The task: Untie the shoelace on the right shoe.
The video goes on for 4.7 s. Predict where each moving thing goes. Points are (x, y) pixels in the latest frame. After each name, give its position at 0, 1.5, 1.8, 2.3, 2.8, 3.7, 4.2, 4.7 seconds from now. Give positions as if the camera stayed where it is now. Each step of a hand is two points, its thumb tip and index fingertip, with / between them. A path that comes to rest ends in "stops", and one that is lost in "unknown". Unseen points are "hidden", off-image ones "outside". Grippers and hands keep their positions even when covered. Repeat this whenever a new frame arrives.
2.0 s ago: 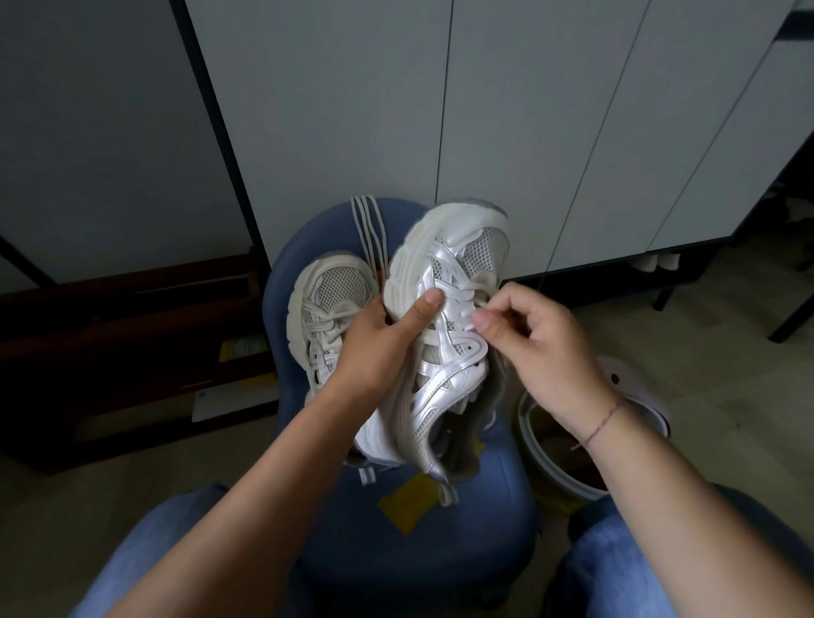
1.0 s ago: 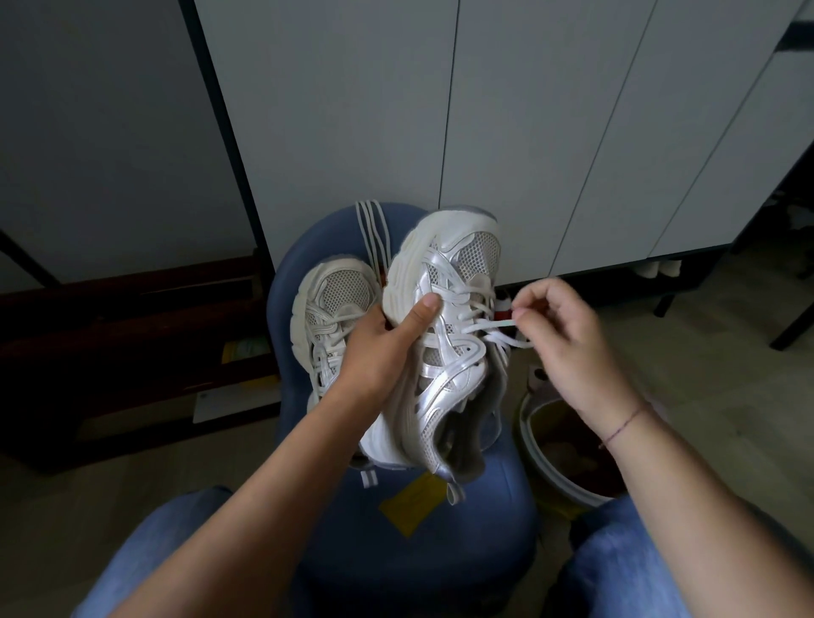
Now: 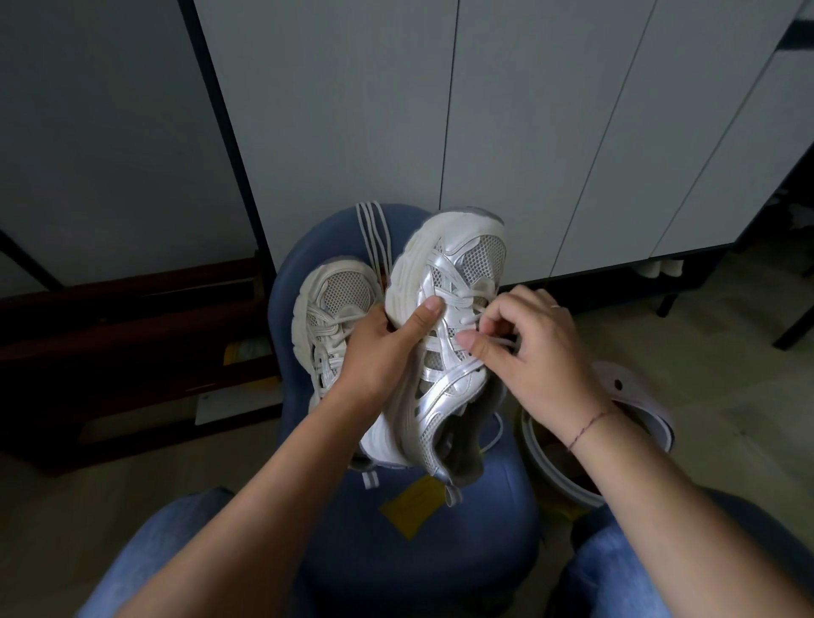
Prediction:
white shoelace: (486, 331) (478, 332) (524, 295) (476, 314) (513, 297) (483, 305) (513, 302) (496, 298)
left hand: (440, 301)/(432, 294) (439, 300)/(432, 292) (430, 294)/(429, 296) (440, 299)/(433, 290) (424, 290)/(426, 290) (435, 297)/(432, 286) (446, 306)/(447, 300) (433, 301)/(437, 303)
right hand: (457, 326)/(485, 334) (461, 324)/(479, 333) (573, 261)/(567, 280) (464, 326)/(480, 340) (549, 264)/(558, 294) (491, 302)/(492, 313) (542, 282)/(534, 289) (489, 316)/(498, 310)

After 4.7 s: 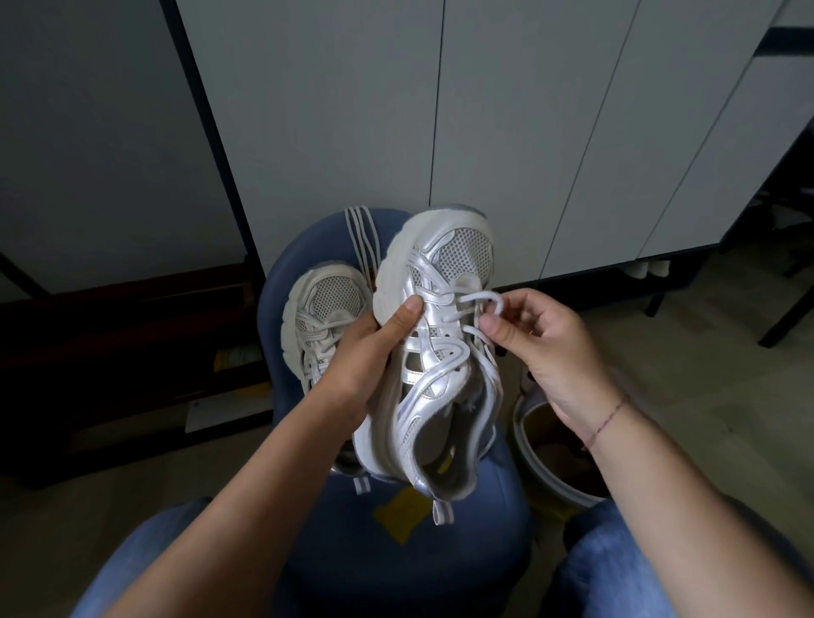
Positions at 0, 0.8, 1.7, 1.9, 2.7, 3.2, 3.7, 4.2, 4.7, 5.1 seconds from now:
white and silver sneaker: (434, 352) (431, 348) (434, 346) (436, 350) (434, 349) (430, 346) (428, 345) (430, 347) (426, 345) (422, 339)
white shoelace: (483, 301) (477, 296) (499, 292) (510, 299) (493, 312) (486, 314) (501, 310) (494, 314) (487, 311) (507, 301)
left hand: (422, 305)/(427, 307) (415, 300)/(426, 308) (414, 299)/(426, 307) (419, 301)/(423, 305) (417, 300)/(425, 305) (414, 298)/(428, 307) (411, 297)/(427, 308) (414, 299)/(428, 307) (409, 295)/(423, 306) (406, 291)/(420, 303)
right hand: (477, 319)/(486, 313) (486, 320)/(483, 314) (525, 287)/(520, 302) (554, 277)/(554, 290) (510, 295)/(503, 312) (493, 311)/(487, 303) (580, 273)/(566, 283) (513, 296)/(502, 309) (504, 302)/(490, 307) (568, 277)/(562, 288)

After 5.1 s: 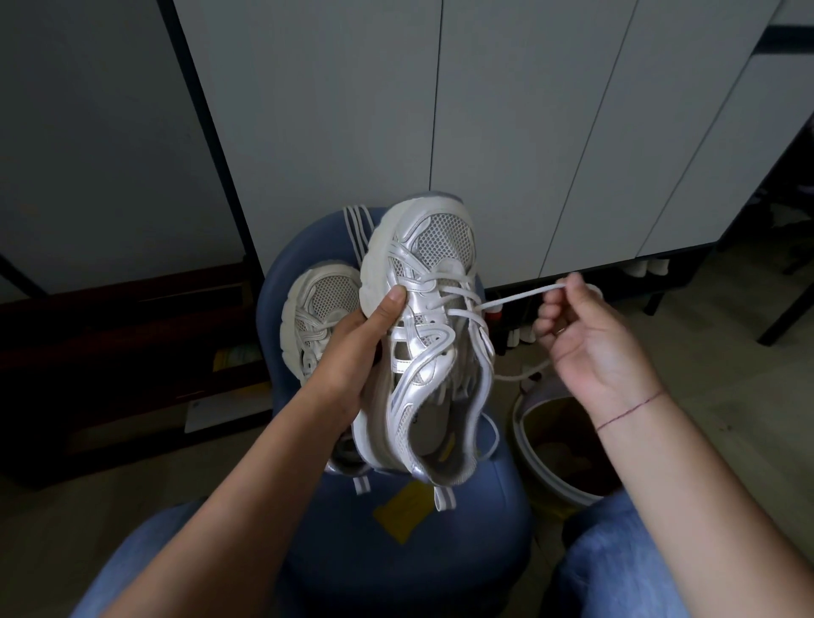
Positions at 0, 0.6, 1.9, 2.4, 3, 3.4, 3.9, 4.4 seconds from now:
white and silver sneaker: (421, 339) (421, 341) (403, 322) (423, 352) (428, 356) (436, 351) (434, 364) (434, 364)
white shoelace: (506, 301) (502, 303) (436, 282) (455, 314) (456, 319) (479, 302) (473, 330) (480, 324)
left hand: (405, 291)/(419, 303) (403, 293)/(419, 305) (385, 275)/(393, 283) (424, 298)/(408, 299) (430, 298)/(411, 304) (422, 297)/(421, 302) (436, 302)/(422, 311) (430, 305)/(422, 312)
right hand: (567, 276)/(562, 287) (542, 284)/(533, 289) (492, 303)/(472, 307) (450, 330)/(457, 315) (448, 333)/(458, 335) (504, 290)/(498, 300) (447, 319)/(471, 334) (493, 304)/(489, 318)

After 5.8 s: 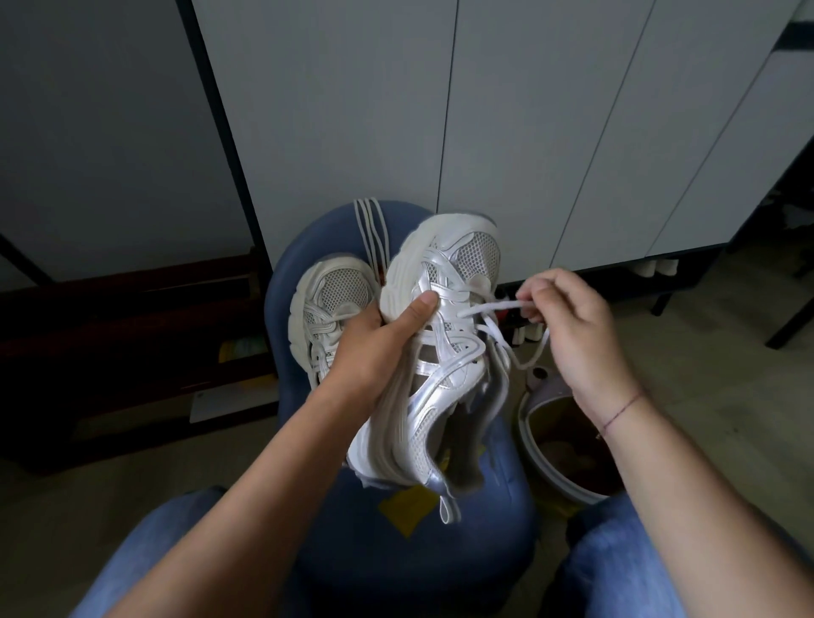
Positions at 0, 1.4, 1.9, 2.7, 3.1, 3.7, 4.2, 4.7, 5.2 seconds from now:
white and silver sneaker: (443, 354) (449, 355) (444, 355) (441, 352) (445, 359) (433, 343) (417, 348) (436, 361) (441, 360)
white shoelace: (504, 307) (511, 306) (480, 318) (490, 305) (487, 315) (556, 323) (464, 292) (471, 309) (494, 297)
left hand: (431, 296)/(429, 305) (438, 301)/(436, 311) (443, 299)/(430, 310) (434, 297)/(428, 306) (448, 298)/(429, 307) (423, 289)/(427, 309) (418, 285)/(410, 296) (447, 299)/(419, 309) (444, 297)/(427, 308)
right hand: (534, 279)/(520, 305) (535, 276)/(538, 299) (473, 295)/(490, 321) (504, 279)/(518, 303) (502, 294)/(501, 308) (574, 249)/(574, 282) (478, 294)/(477, 293) (460, 308)/(487, 328) (508, 284)/(513, 304)

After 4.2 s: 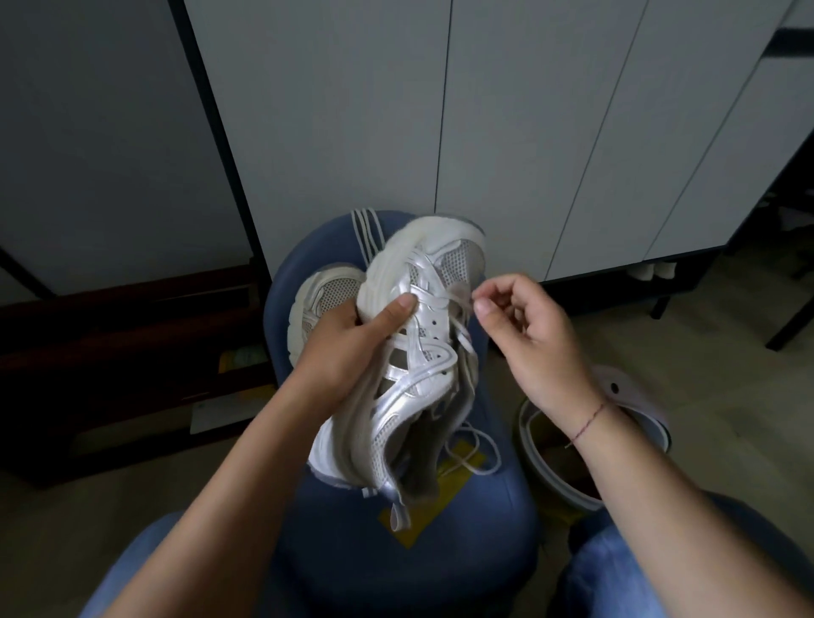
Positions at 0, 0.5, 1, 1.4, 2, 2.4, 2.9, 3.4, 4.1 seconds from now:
white and silver sneaker: (415, 357) (434, 369) (439, 368) (439, 364) (441, 368) (429, 355) (419, 346) (441, 367) (443, 369)
white shoelace: (460, 301) (468, 317) (491, 306) (484, 302) (478, 312) (493, 317) (517, 283) (481, 311) (477, 311)
left hand: (415, 295)/(407, 305) (443, 308)/(416, 317) (441, 306)/(425, 317) (437, 303)/(421, 316) (446, 308)/(423, 317) (426, 299)/(411, 307) (412, 288)/(402, 297) (443, 308)/(423, 319) (442, 310)/(425, 321)
right hand: (475, 302)/(473, 302) (457, 316)/(484, 336) (504, 292)/(509, 312) (500, 283)/(512, 325) (486, 292)/(504, 329) (508, 292)/(506, 311) (559, 272)/(564, 305) (489, 289)/(500, 318) (483, 290)/(497, 319)

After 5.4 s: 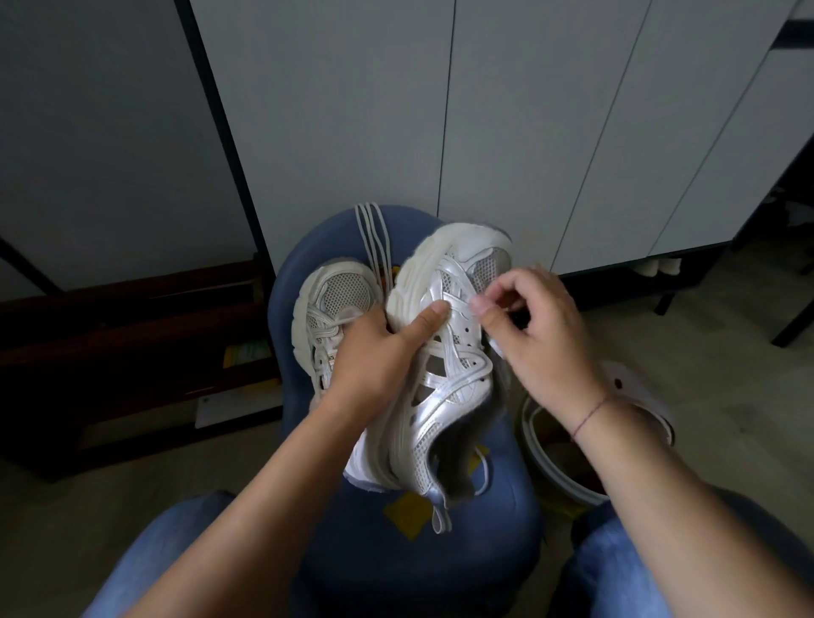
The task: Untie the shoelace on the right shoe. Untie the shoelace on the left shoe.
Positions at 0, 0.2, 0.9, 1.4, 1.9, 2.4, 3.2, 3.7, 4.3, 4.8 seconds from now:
white and silver sneaker: (444, 361) (447, 366) (449, 365) (429, 344) (409, 339) (345, 306) (310, 302) (309, 309) (295, 304) (312, 310)
white shoelace: (476, 303) (479, 305) (478, 307) (547, 332) (481, 375) (576, 330) (536, 281) (527, 293) (482, 351) (481, 300)
left hand: (444, 299)/(425, 311) (448, 306)/(429, 319) (451, 306)/(425, 319) (413, 286)/(428, 306) (399, 279)/(416, 300) (304, 247)/(363, 261) (259, 241)/(310, 252) (259, 245)/(313, 253) (245, 244)/(294, 251) (269, 248)/(315, 253)
right hand: (479, 293)/(491, 300) (482, 292)/(492, 311) (475, 299)/(496, 315) (534, 278)/(542, 295) (478, 290)/(476, 311) (674, 259)/(668, 284) (758, 325)/(758, 318) (751, 346)/(756, 329) (547, 397)/(552, 416) (589, 300)/(583, 326)

